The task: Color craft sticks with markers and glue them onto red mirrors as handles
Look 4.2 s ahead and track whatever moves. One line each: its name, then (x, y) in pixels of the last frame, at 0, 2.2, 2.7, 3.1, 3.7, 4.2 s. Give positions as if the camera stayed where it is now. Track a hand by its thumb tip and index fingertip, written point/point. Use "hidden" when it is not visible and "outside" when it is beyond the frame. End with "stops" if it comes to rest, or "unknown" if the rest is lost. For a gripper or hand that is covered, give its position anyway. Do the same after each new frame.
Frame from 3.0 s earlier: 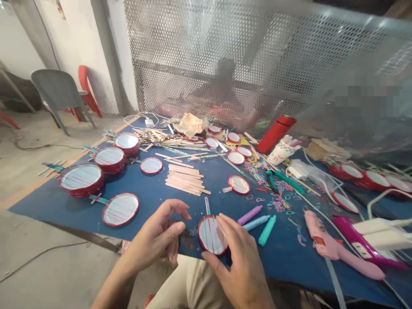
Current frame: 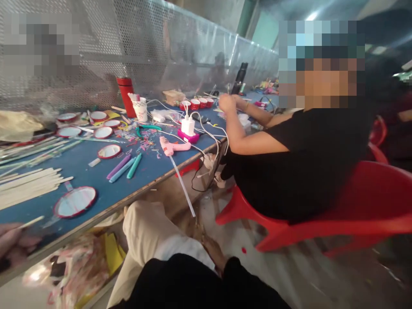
thin wooden stick: hidden hidden (37, 228) (29, 234) (30, 233) (35, 224)
pink hot glue gun: (171, 148) (171, 148) (171, 148) (170, 148) (168, 147) (104, 191)

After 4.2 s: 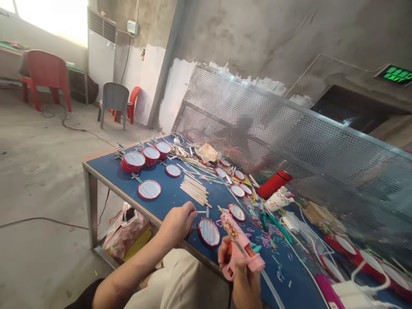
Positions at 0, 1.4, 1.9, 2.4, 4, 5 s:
pink hot glue gun: (238, 241) (226, 243) (227, 243) (227, 242) hidden (291, 257)
right hand: (235, 253)/(223, 246) (218, 254)/(216, 255) (219, 254)/(215, 256) (221, 251)/(216, 256) unknown

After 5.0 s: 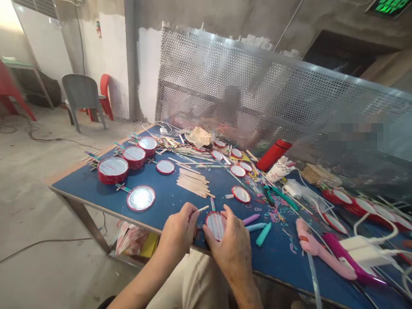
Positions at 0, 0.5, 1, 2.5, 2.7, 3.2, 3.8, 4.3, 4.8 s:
red round mirror with colored handle: (216, 226) (220, 239) (218, 240) stops
right hand: (206, 221)/(223, 204) (214, 242)/(231, 215) (211, 243)/(225, 216) (211, 241)/(218, 215) stops

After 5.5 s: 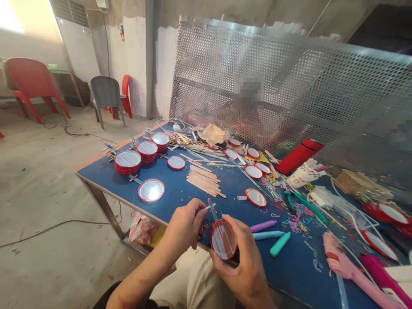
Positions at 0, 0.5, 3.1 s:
red round mirror with colored handle: (223, 239) (223, 241) (171, 163)
thin wooden stick: (210, 207) (209, 207) (162, 158)
left hand: (207, 208)/(206, 215) (206, 208)/(206, 216) (215, 241)/(210, 241)
right hand: (218, 241)/(226, 216) (218, 241)/(225, 216) (174, 168)/(170, 152)

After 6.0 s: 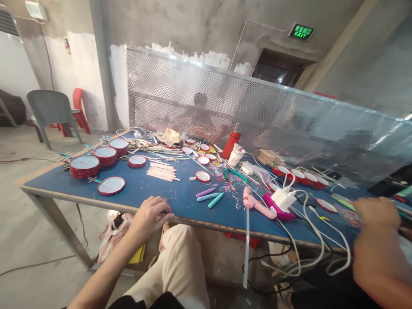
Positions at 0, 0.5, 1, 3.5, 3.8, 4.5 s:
left hand: (170, 211)/(169, 215) (171, 212)/(169, 216) (172, 214)/(169, 218) (168, 201)/(168, 203) (165, 193)/(165, 196) (170, 199)/(172, 204)

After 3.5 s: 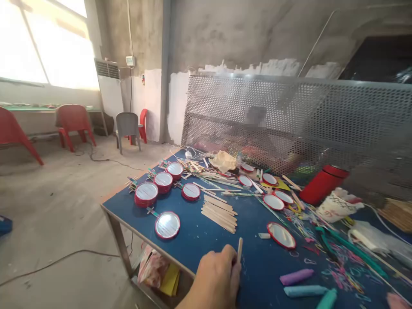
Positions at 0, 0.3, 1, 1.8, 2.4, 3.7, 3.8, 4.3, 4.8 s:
flat wooden craft stick: (239, 253) (235, 258) (247, 270) (255, 283) (244, 265) (251, 260) (251, 257) (243, 254) (247, 255)
teal marker: (327, 300) (327, 300) outside (291, 273) (304, 285) outside outside (300, 308) (283, 301)
left hand: (236, 266)/(237, 271) (238, 258)/(236, 262) (241, 267)/(244, 277) (245, 291)/(260, 307) outside/(246, 274) (242, 257)/(243, 269) (241, 258)/(243, 270) (240, 261)/(242, 278) (240, 262)/(243, 280)

